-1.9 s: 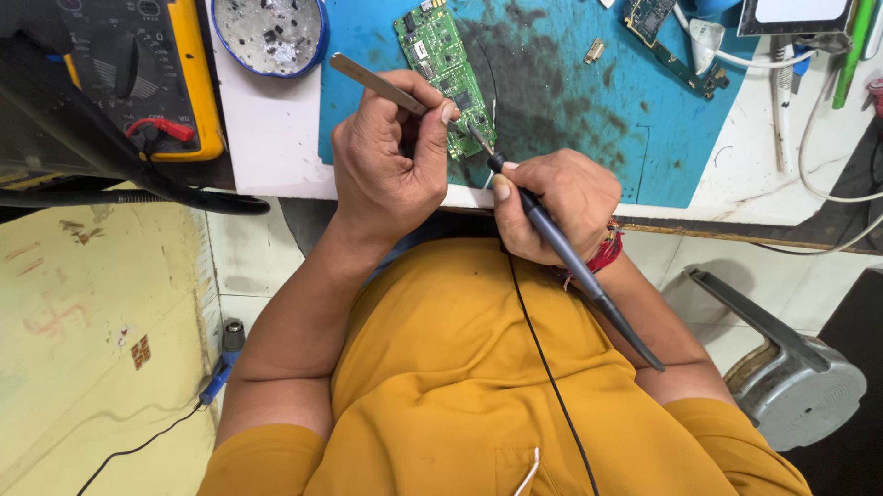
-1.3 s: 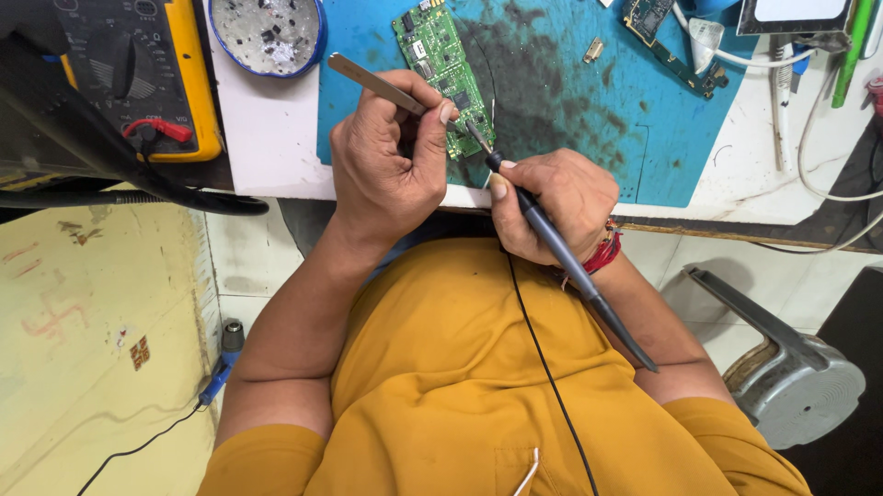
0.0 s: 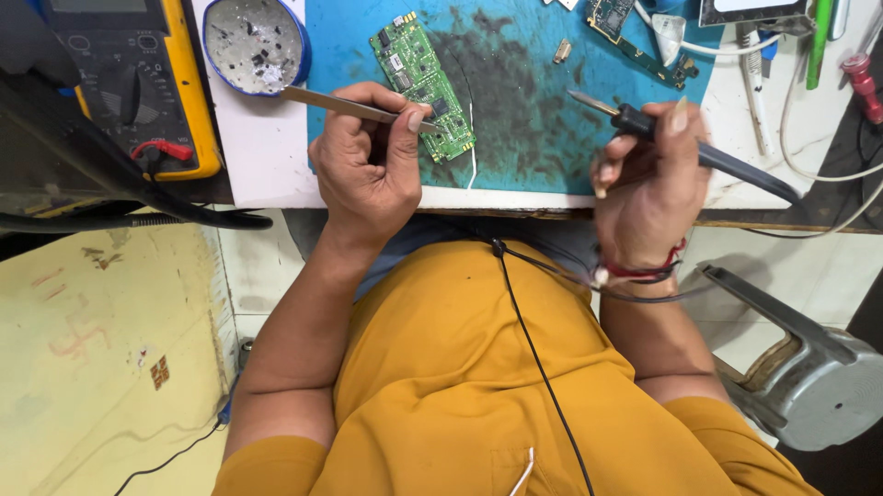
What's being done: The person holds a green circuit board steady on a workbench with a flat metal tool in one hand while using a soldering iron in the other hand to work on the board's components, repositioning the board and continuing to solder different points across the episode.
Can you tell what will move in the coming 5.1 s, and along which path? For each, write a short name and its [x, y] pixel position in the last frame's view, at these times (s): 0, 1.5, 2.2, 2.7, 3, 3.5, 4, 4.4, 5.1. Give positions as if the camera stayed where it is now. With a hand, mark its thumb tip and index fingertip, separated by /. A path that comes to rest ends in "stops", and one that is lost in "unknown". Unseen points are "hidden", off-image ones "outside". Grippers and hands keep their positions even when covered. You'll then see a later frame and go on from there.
green circuit board: [421, 85] [409, 88] [417, 119] stops
flat metal tweezers: [363, 110] [325, 125] [361, 120] [372, 121] stops
dark blue soldering iron: [683, 145] [477, 161] [594, 207] [565, 220] stops
left hand: [417, 109]/[399, 99] [373, 114]/[347, 109] [419, 106]/[410, 101] [429, 109]/[420, 111] stops
right hand: [689, 123]/[655, 121] [442, 153]/[441, 92] [513, 145]/[521, 134] [491, 153]/[504, 152] stops

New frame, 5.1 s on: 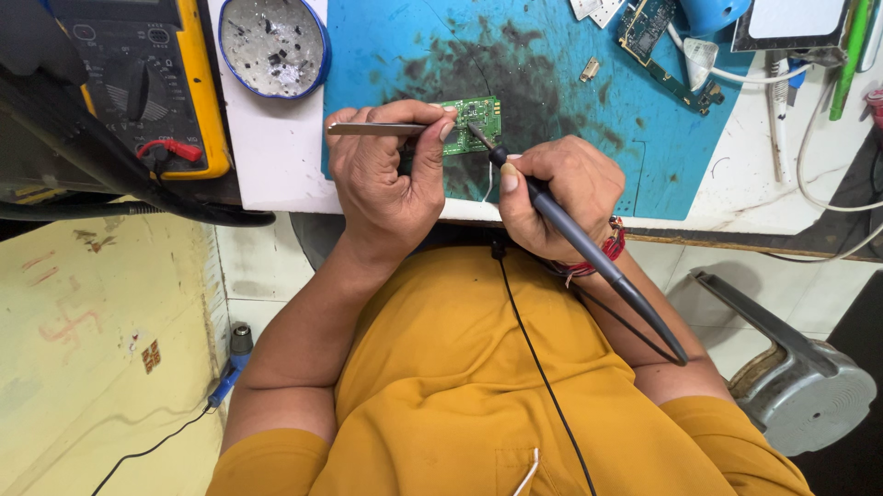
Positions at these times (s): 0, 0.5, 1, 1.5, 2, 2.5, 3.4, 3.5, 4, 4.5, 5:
right hand: [509, 161]/[522, 168] [510, 161]/[524, 169] [513, 162]/[527, 170] [514, 162]/[528, 170] [514, 162]/[529, 172] [517, 164]/[531, 173] [519, 160]/[533, 172] stops

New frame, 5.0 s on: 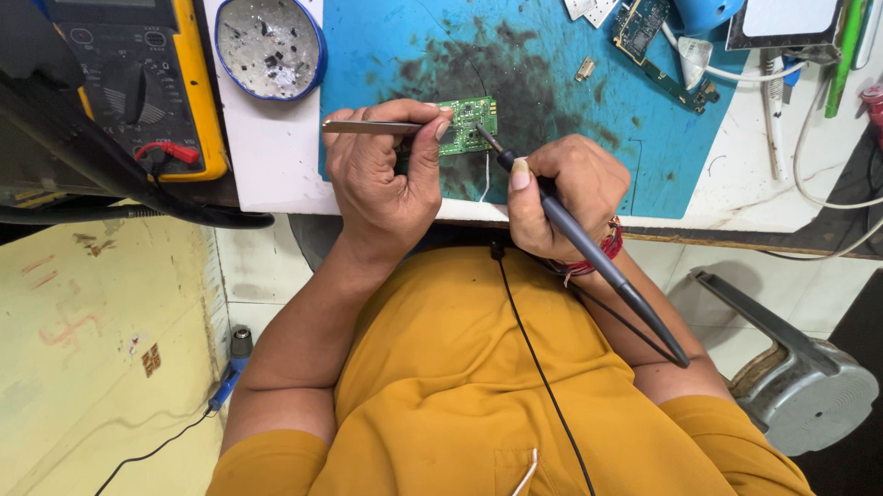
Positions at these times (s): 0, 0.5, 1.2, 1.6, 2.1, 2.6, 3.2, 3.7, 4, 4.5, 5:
flat metal tweezers: [388, 128] [389, 127] [388, 128] [389, 128] [389, 128] [389, 129] [390, 126] [390, 128] [390, 128] [392, 130] [386, 223]
dark blue soldering iron: [582, 241] [580, 240] [585, 241] [585, 242] [585, 239] [580, 238] [579, 236] [571, 237] [570, 235] [571, 231] [506, 164]
left hand: [446, 117]/[437, 120] [446, 117]/[437, 120] [445, 118]/[439, 119] [446, 117]/[439, 122] [445, 119]/[439, 120] [446, 117]/[438, 120] [445, 119]/[439, 120] [445, 120]/[440, 120] [445, 119]/[439, 120] [447, 120]/[439, 122] [429, 193]/[412, 184]
right hand: [520, 161]/[537, 173] [521, 159]/[538, 171] [521, 161]/[541, 171] [522, 159]/[542, 169] [526, 159]/[543, 170] [517, 159]/[535, 171] [517, 159]/[534, 169] [509, 162]/[524, 171] [510, 161]/[525, 170] [516, 157]/[526, 152] [478, 155]/[483, 91]

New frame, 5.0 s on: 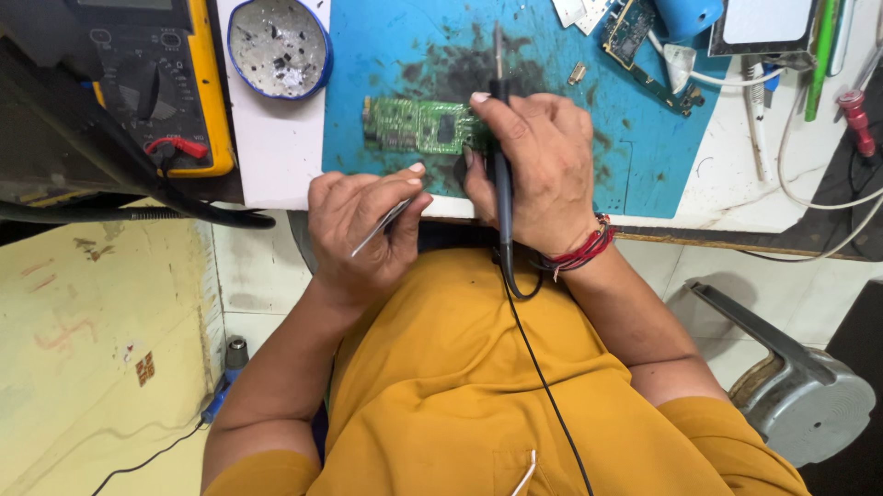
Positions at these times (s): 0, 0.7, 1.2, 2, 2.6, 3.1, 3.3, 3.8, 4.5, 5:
green circuit board: [429, 125] [436, 104] stops
flat metal tweezers: [386, 222] [350, 148] [382, 137] [412, 138] [403, 143] [401, 143] [407, 145] [409, 146] [403, 149] [411, 148]
dark blue soldering iron: [502, 165] [541, 173] [587, 225] [583, 228] [584, 208] [578, 217] [578, 222] [578, 219] [576, 207] [582, 229]
left hand: [428, 193]/[412, 183] [424, 128]/[418, 115] [444, 133]/[438, 131] [459, 136]/[453, 134] [457, 135]/[453, 119] [453, 131]/[447, 125] [455, 132]/[449, 126] stops
right hand: [475, 157]/[480, 94] [500, 133]/[529, 101] [517, 167]/[529, 163] [509, 168]/[523, 165] [520, 164]/[540, 143] [518, 167]/[528, 158] [516, 171]/[527, 166] [512, 170]/[525, 165] [512, 169]/[535, 152] [503, 174]/[520, 166]

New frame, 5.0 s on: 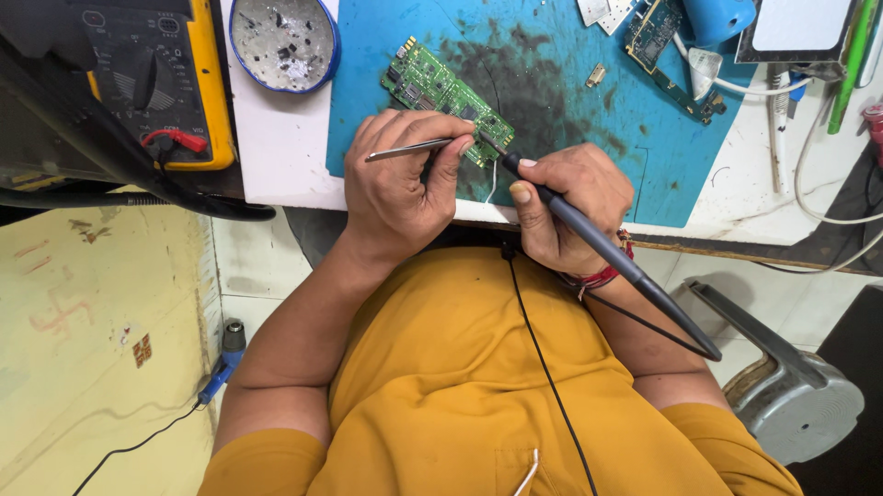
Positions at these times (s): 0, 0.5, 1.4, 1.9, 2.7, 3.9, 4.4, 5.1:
flat metal tweezers: [419, 146] [420, 146] [419, 146] [418, 145] [419, 146] [371, 148] [209, 98] [212, 98]
dark blue soldering iron: [592, 236] [591, 235] [592, 235] [590, 241] [596, 240] [614, 217] [615, 216] [598, 216]
left hand: [468, 134]/[463, 130] [469, 134]/[464, 130] [468, 135]/[463, 131] [467, 134]/[462, 130] [467, 134]/[462, 130] [437, 128]/[427, 109] [272, 61]/[259, 56] [275, 57]/[261, 51]
right hand: [513, 176]/[531, 169] [511, 176]/[531, 168] [514, 177]/[531, 172] [517, 177]/[532, 172] [523, 178]/[536, 175] [547, 162]/[557, 156] [544, 159]/[555, 151] [539, 158]/[555, 149]

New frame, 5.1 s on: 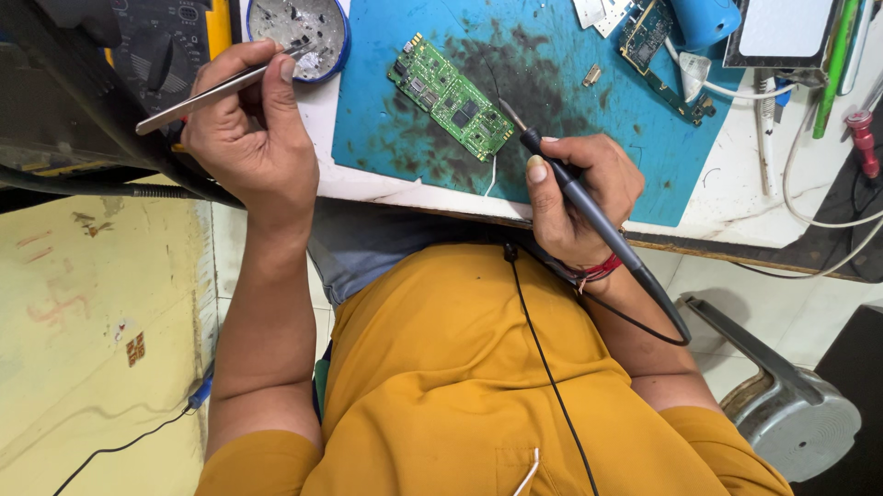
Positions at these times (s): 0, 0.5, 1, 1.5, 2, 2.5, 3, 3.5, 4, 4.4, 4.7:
flat metal tweezers: [225, 88] [217, 91] [219, 88] [228, 83] [209, 91] [413, 127] [420, 129] stops
dark blue soldering iron: [593, 214] [593, 214] [591, 213] [589, 213] [586, 209] [620, 209] [609, 217] [607, 219] [607, 218] [605, 218] [615, 220]
left hand: [287, 52]/[274, 46] [277, 57]/[266, 53] [280, 57]/[269, 51] [289, 53]/[280, 50] [279, 63]/[266, 58] [464, 122]/[458, 113] [469, 128]/[462, 121] [471, 130]/[462, 120] stops

